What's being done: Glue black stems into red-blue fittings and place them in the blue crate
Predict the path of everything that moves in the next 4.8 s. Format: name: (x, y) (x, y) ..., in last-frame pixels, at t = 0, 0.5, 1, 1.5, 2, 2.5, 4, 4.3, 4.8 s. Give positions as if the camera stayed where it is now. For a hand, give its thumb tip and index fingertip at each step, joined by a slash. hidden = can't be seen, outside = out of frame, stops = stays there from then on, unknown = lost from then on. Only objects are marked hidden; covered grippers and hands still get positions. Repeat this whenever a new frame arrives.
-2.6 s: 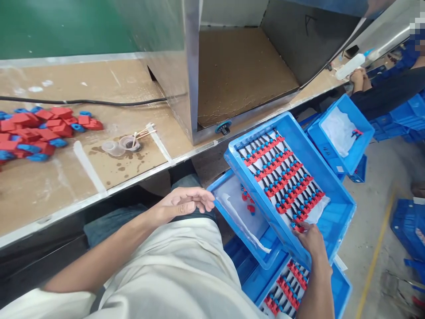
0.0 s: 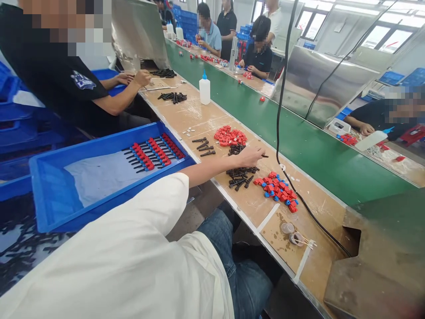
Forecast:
black stem: (263, 156) (270, 224) (273, 244) (268, 233) (266, 229) (267, 229) (277, 235) (275, 233) (272, 233)
cotton swab: hidden hidden hidden (302, 239) (302, 238) (303, 240) (292, 256) (289, 255) (281, 252)
left hand: (258, 160)/(263, 157) (272, 221)/(274, 222) (277, 237)/(280, 246) (272, 227)/(270, 236) (270, 227)/(267, 235) (270, 228)/(268, 235) (280, 231)/(276, 241) (281, 231)/(271, 240) (280, 231)/(268, 238)

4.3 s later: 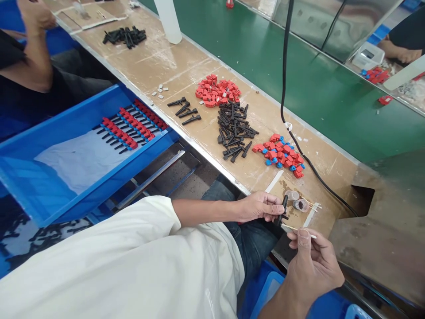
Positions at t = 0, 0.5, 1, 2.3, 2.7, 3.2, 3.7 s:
black stem: (282, 209) (278, 209) (277, 207) (274, 204) (269, 196) (247, 177) (248, 176)
cotton swab: (298, 230) (288, 228) (290, 236) (327, 233) (308, 205) hidden hidden
left hand: (290, 210)/(277, 215) (288, 209)/(273, 212) (283, 209)/(272, 213) (274, 202)/(272, 207) (272, 195)/(265, 199) (249, 177)/(249, 179) (251, 172)/(251, 178)
right hand: (299, 227)/(302, 231) (276, 229)/(277, 228) (289, 238)/(294, 232) (334, 236)/(331, 230) (320, 215)/(318, 207) (274, 160)/(279, 156) (280, 167)/(277, 173)

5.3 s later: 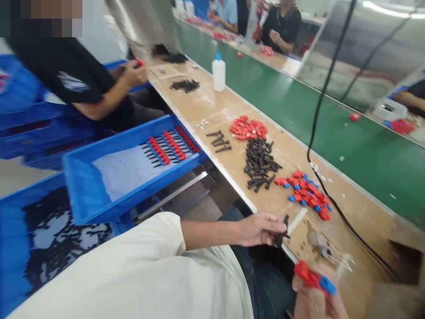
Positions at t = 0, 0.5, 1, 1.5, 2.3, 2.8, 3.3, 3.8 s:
black stem: (282, 230) (286, 241) (284, 239) (285, 240) (284, 243) (284, 238) (287, 245) (286, 249)
red-blue fitting: (313, 278) (290, 264) (286, 261) (283, 259) (281, 261) (286, 258) (288, 270) (288, 275)
left hand: (288, 233)/(284, 236) (297, 241)/(281, 242) (298, 242)/(281, 242) (296, 246)/(279, 241) (292, 248)/(277, 245) (293, 242)/(280, 242) (277, 250)/(288, 265) (280, 267)/(298, 278)
right hand: (309, 278)/(306, 265) (299, 263)/(299, 250) (289, 262)/(295, 247) (283, 266)/(298, 252) (281, 265)/(297, 254) (285, 265)/(300, 253) (271, 265)/(293, 259) (275, 264)/(294, 269)

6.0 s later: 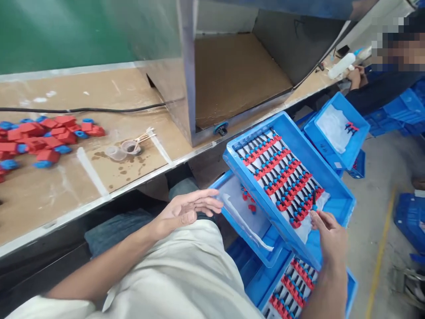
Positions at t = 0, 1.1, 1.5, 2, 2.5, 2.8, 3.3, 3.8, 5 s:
left hand: (195, 213)/(218, 191) (236, 206)/(245, 204) (242, 207)/(250, 206) (238, 206)/(246, 204) (235, 205)/(244, 203) (234, 208)/(243, 207) (225, 215)/(236, 211) (218, 218)/(230, 212) (245, 216)/(249, 213)

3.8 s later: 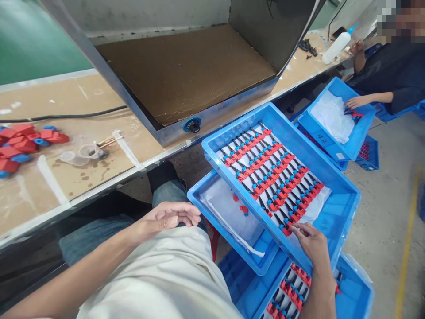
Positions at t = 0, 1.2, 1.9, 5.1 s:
blue crate with rows of assemblies: (281, 186) (281, 186) (281, 186) (290, 194)
left hand: (176, 221)/(198, 213) (215, 217)/(225, 214) (220, 222)/(229, 221) (232, 181)/(219, 186)
right hand: (291, 224)/(291, 227) (284, 230)/(280, 232) (291, 227)/(291, 222) (335, 232)/(342, 233)

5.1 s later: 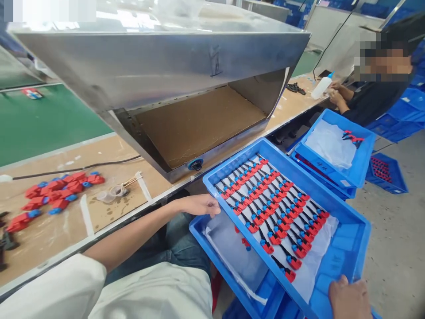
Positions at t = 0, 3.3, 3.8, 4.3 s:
blue crate with rows of assemblies: (286, 226) outside outside outside
left hand: (223, 215)/(213, 219) (285, 283)/(285, 272) unknown

